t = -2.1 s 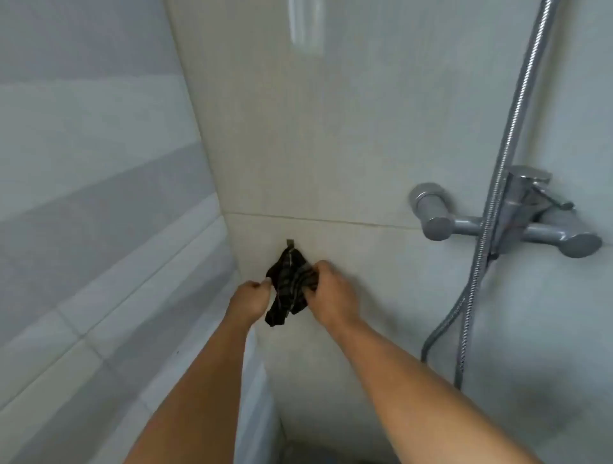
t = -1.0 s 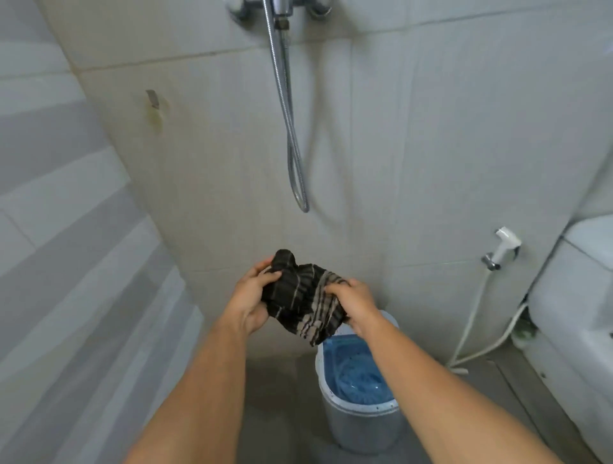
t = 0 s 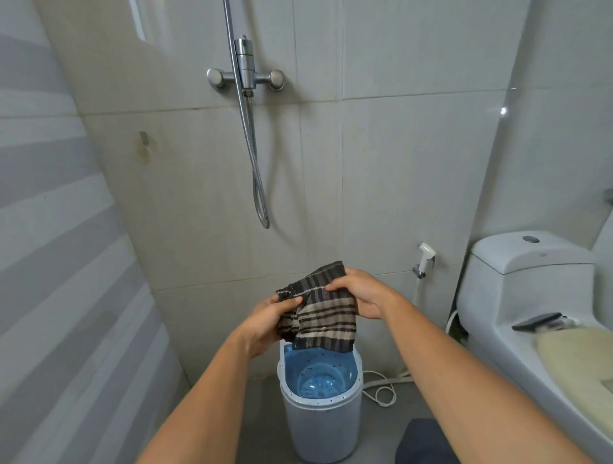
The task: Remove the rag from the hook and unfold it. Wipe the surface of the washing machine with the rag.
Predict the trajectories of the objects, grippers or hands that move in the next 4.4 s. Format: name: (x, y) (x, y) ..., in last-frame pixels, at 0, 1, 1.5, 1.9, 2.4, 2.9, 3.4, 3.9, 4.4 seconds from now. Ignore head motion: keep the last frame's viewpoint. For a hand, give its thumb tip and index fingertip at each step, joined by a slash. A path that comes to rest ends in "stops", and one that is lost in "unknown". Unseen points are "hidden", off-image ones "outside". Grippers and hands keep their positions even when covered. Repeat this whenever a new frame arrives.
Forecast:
dark plaid rag: (319, 308) (314, 301) (316, 308) (322, 315) (317, 323) (310, 362) (286, 321) (285, 334) (289, 321)
left hand: (304, 305)/(304, 302) (299, 290)/(295, 276) (306, 298)/(304, 289) (314, 297)/(315, 302) (320, 321)/(313, 318) (274, 364)/(275, 369) (278, 371)/(284, 370) stops
right hand: (327, 293)/(321, 284) (328, 289)/(326, 300) (327, 288)/(325, 295) (322, 301)/(317, 301) (318, 304)/(319, 317) (306, 360)/(305, 359) (285, 326)/(290, 318) (284, 344)/(285, 332) (293, 328)/(291, 320)

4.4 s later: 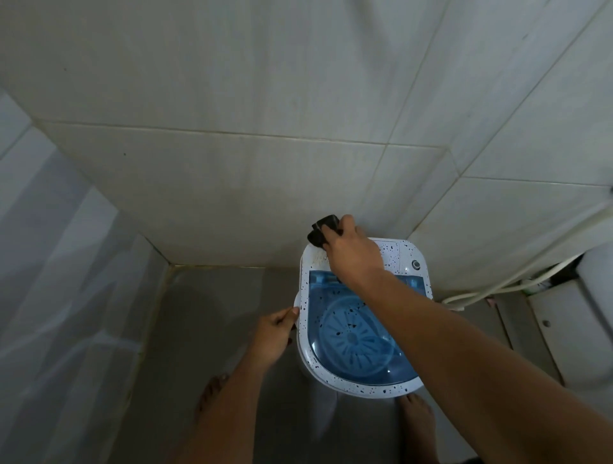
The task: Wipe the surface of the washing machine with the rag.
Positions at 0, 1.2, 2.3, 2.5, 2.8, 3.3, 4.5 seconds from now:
dark plaid rag: (325, 231) (337, 230) (343, 234) (340, 246) (319, 275) (339, 260) (333, 229)
right hand: (330, 246)/(328, 228) (348, 247)/(346, 231) (351, 256)/(350, 235) (348, 267)/(346, 244) (331, 297)/(323, 267) (347, 283)/(347, 254) (345, 240)/(340, 227)

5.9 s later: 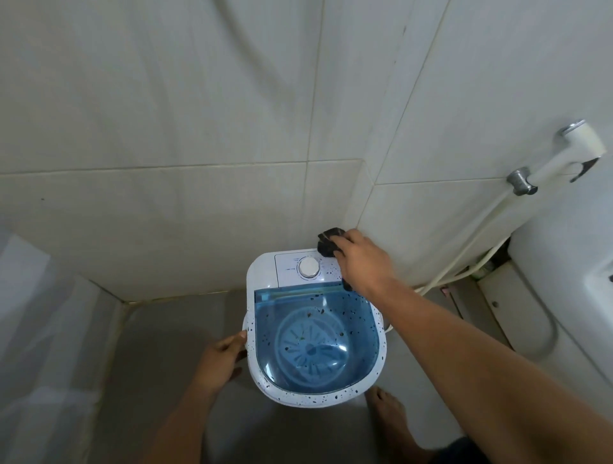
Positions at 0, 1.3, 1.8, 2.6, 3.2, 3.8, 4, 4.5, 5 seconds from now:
dark plaid rag: (331, 243) (334, 275) (339, 247) (372, 288) (390, 317) (333, 252) (351, 253) (329, 261) (324, 248)
right hand: (339, 253)/(333, 240) (343, 290)/(337, 274) (348, 257)/(343, 246) (379, 295)/(371, 275) (395, 308)/(385, 297) (337, 270)/(333, 245) (352, 250)/(343, 233) (323, 275)/(332, 252) (330, 253)/(325, 241)

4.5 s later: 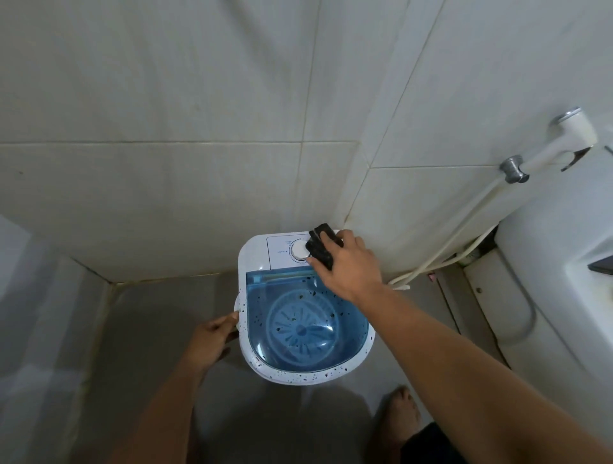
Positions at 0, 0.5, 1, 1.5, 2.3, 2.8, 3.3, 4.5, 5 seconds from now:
dark plaid rag: (322, 245) (316, 232) (349, 250) (376, 306) (374, 343) (345, 397) (288, 401) (326, 384) (278, 391)
right hand: (315, 259)/(325, 236) (323, 237)/(318, 225) (354, 244)/(351, 229) (377, 295)/(373, 278) (380, 329)/(383, 309) (350, 398)/(355, 372) (295, 419)/(286, 387) (350, 403)/(318, 385) (295, 404)/(273, 394)

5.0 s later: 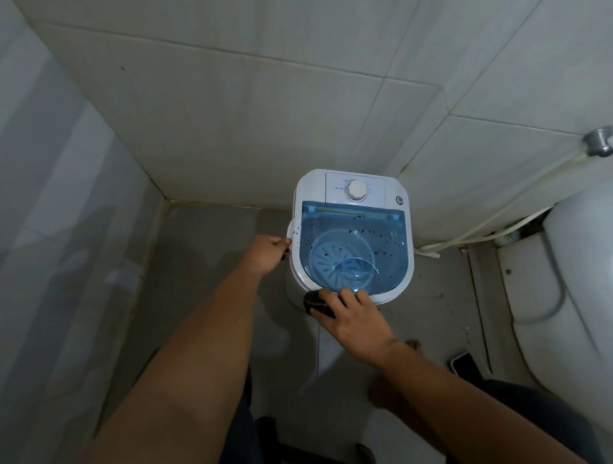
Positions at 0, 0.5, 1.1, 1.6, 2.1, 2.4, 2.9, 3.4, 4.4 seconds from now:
dark plaid rag: (320, 303) (323, 307) (304, 295) (284, 202) (288, 283) (294, 184) (299, 228) (296, 199) (309, 165)
left hand: (290, 239)/(292, 246) (290, 239)/(293, 246) (290, 240)/(294, 247) (260, 214)/(287, 243) (256, 213)/(286, 244) (274, 226)/(290, 246) (273, 247)/(289, 245) (272, 248)/(288, 245) (288, 239)/(290, 242)
right hand: (334, 316)/(315, 306) (332, 322)/(319, 311) (324, 310)/(302, 286) (296, 206)/(286, 187) (308, 292)/(286, 278) (309, 191)/(297, 170) (302, 218)/(284, 206) (311, 217)/(292, 198) (322, 181)/(309, 166)

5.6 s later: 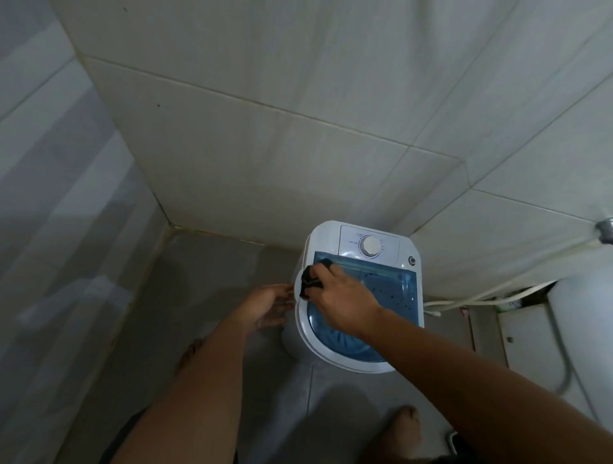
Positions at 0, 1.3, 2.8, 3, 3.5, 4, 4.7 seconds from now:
dark plaid rag: (312, 278) (390, 270) (379, 323) (364, 331) (329, 344) (343, 345) (362, 402)
right hand: (321, 304)/(309, 291) (395, 265)/(397, 250) (380, 338)/(380, 319) (371, 346)/(368, 322) (331, 352)/(332, 330) (342, 366)/(347, 344) (382, 391)/(396, 386)

